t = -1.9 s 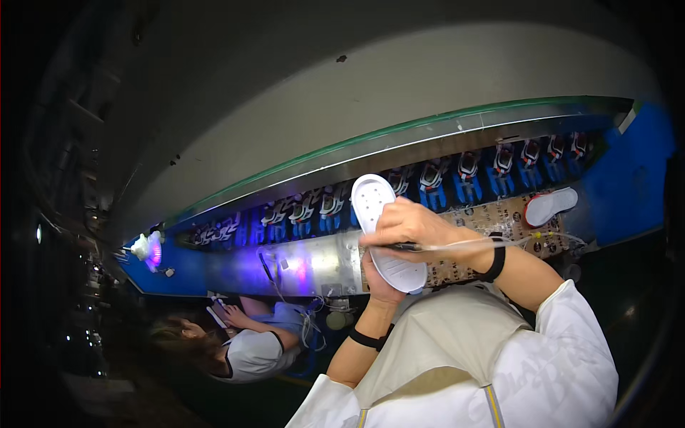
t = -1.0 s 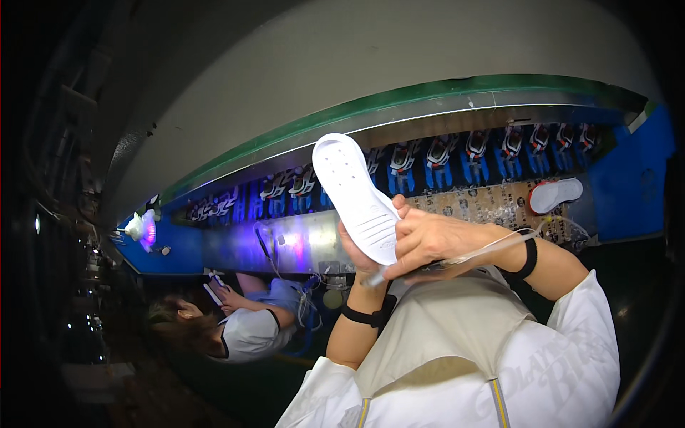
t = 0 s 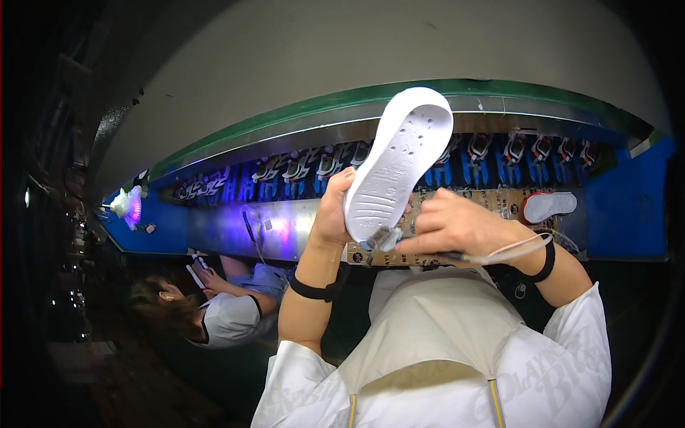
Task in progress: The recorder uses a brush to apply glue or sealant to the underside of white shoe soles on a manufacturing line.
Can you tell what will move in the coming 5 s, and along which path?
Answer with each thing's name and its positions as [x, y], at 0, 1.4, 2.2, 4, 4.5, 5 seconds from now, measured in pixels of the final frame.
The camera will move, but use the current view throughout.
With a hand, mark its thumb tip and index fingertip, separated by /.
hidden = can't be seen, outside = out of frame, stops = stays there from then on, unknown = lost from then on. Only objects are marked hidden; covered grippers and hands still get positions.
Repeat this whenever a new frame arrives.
white shoe sole: hidden hidden [354, 241] [319, 195] [348, 164] [396, 173]
black glue brush with feed tube: [430, 250] [441, 232] [459, 182] [399, 264] [413, 234] [415, 223]
left hand: [347, 169]/[399, 166] [218, 133]/[217, 135] [311, 212]/[313, 194] [270, 179]/[322, 149] [280, 134]/[371, 125] [381, 119]/[412, 141]
right hand: [423, 258]/[404, 246] [438, 247]/[428, 226] [458, 185]/[448, 179] [394, 277]/[369, 269] [404, 250]/[384, 238] [411, 244]/[391, 229]

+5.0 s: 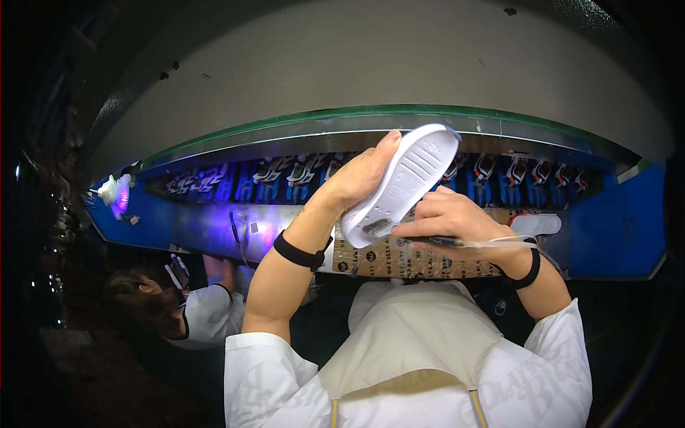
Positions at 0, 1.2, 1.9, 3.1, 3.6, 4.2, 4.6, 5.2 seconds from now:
white shoe sole: [400, 186] [371, 254] [371, 214] [354, 209] [328, 194] [333, 175] [363, 186] [287, 184]
black glue brush with feed tube: [420, 236] [419, 223] [402, 271] [380, 228] [390, 249] [392, 261] [392, 272] [393, 251]
left hand: [392, 131]/[417, 155] [346, 241]/[376, 246] [350, 220]/[382, 204] [333, 216]/[358, 193] [304, 204]/[345, 179] [292, 181]/[349, 156] [329, 180]/[375, 177] [252, 192]/[295, 165]
right hand: [414, 257]/[396, 242] [420, 227]/[411, 221] [398, 281]/[390, 270] [373, 228]/[358, 212] [378, 263]/[359, 246] [386, 270]/[368, 251] [388, 280]/[366, 271] [386, 266]/[369, 251]

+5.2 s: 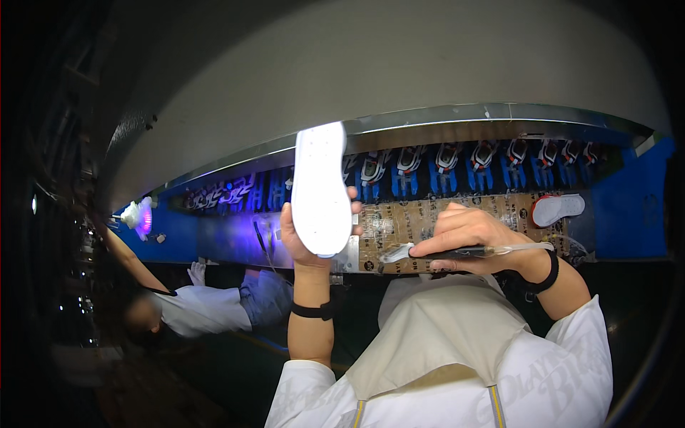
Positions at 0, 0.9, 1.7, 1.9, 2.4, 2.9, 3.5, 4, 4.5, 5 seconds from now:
white shoe sole: hidden hidden [371, 254] [386, 245] [396, 223] [402, 223] [376, 217] [343, 208] [333, 196] [390, 180]
black glue brush with feed tube: [441, 253] [449, 234] [458, 197] [429, 208] [421, 228] [405, 226] [407, 249] [407, 276] [412, 266] [415, 245]
left hand: [284, 203]/[326, 169] [212, 145]/[212, 147] [325, 219]/[341, 206] [347, 223]/[392, 210] [353, 206]/[388, 186] [358, 204]/[396, 182] [338, 204]/[371, 180] [304, 192]/[352, 173] [280, 177]/[347, 154] [351, 133]/[402, 139]
right hand: [434, 269]/[416, 255] [449, 247]/[439, 228] [458, 200]/[448, 193] [431, 211]/[421, 204] [418, 237]/[409, 222] [402, 236]/[386, 220] [405, 260]/[387, 251] [401, 290]/[380, 283] [408, 276]/[385, 266] [415, 256]/[390, 240]

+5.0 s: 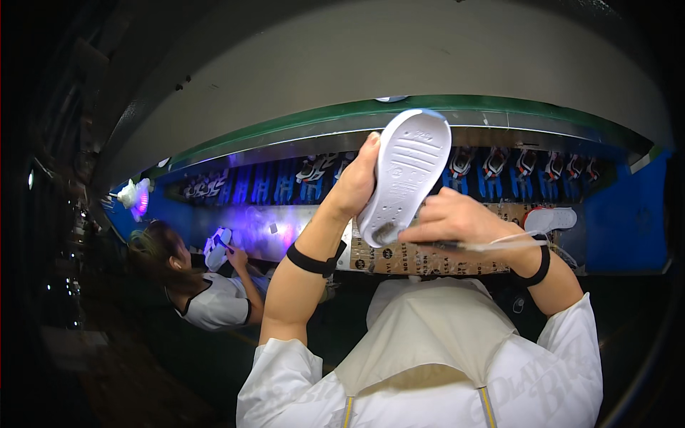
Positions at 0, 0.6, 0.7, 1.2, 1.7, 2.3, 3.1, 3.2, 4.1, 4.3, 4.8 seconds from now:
white shoe sole: [405, 177] [407, 200] [405, 202] [371, 209] [385, 259] [390, 213] [378, 221] [376, 220] [367, 209] [362, 201] [336, 182]
black glue brush with feed tube: [426, 241] [443, 252] [437, 243] [427, 250] [433, 221] [410, 252] [391, 226] [398, 219] [393, 257] [395, 242] [394, 247]
left hand: [370, 127]/[418, 138] [414, 151]/[419, 186] [411, 158]/[412, 187] [354, 173]/[383, 189] [370, 246]/[394, 250] [369, 210]/[400, 199] [355, 212]/[382, 198] [351, 215]/[381, 198] [346, 223]/[372, 205] [338, 215]/[370, 196] [313, 196]/[360, 177]
right hand: [425, 252]/[402, 235] [434, 260]/[415, 253] [436, 253]/[416, 243] [423, 264]/[410, 255] [429, 228]/[424, 223] [405, 247]/[404, 240] [382, 229]/[372, 216] [385, 231]/[376, 215] [386, 265]/[370, 252] [390, 248]/[377, 234] [386, 259]/[372, 241]

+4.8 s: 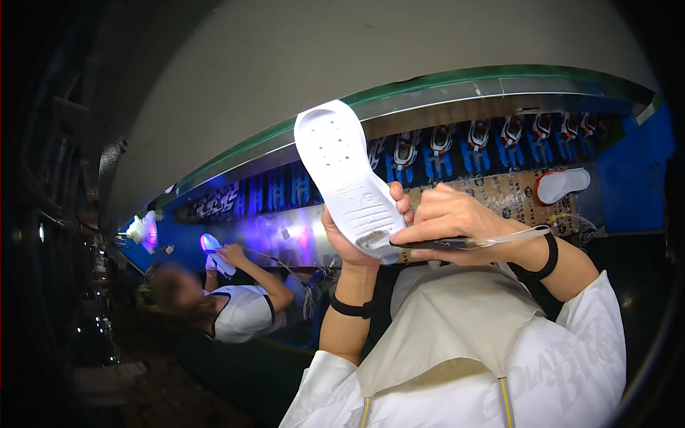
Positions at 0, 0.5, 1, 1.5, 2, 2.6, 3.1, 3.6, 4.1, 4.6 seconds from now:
white shoe sole: [347, 180] [365, 168] [399, 177] [388, 181] [387, 195] [385, 212] [373, 219] [369, 224] [350, 226] [344, 226]
black glue brush with feed tube: [423, 244] [431, 253] [440, 256] [428, 248] [423, 210] [419, 249] [431, 192] stops
left hand: [324, 199]/[372, 170] [319, 189]/[386, 162] [356, 181]/[403, 174] [349, 179]/[395, 173] [351, 196]/[397, 184] [356, 215]/[388, 199] [345, 222]/[376, 207] [340, 226]/[374, 213] [316, 233]/[352, 218] [308, 233]/[343, 215]
right hand: [416, 258]/[398, 241] [430, 275]/[407, 264] [436, 276]/[412, 270] [422, 269]/[402, 255] [415, 224]/[402, 213] [418, 262]/[399, 250] [433, 191]/[420, 190] stops

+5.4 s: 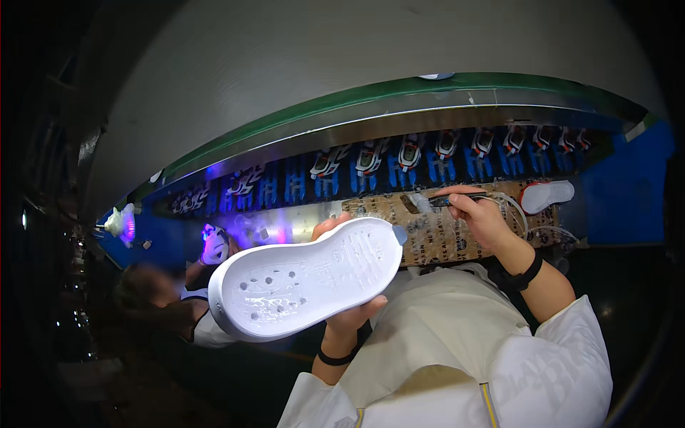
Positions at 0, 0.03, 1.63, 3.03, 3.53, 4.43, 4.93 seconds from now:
white shoe sole: hidden hidden hidden [388, 225] [373, 215] [347, 206] [311, 196]
black glue brush with feed tube: [444, 200] [444, 200] [461, 188] [394, 181] [400, 188] [387, 210] [386, 234]
left hand: [389, 304]/[321, 226] [391, 305]/[322, 226] [203, 144]/[202, 143] [337, 209]/[377, 185] [322, 203]/[365, 177] [298, 193]/[338, 164] [267, 177]/[318, 153]
right hand: [451, 196]/[437, 196] [451, 196]/[437, 196] [469, 188]/[460, 184] [389, 185]/[383, 181] [393, 203]/[382, 185] [385, 225]/[372, 205] [382, 253]/[361, 236]

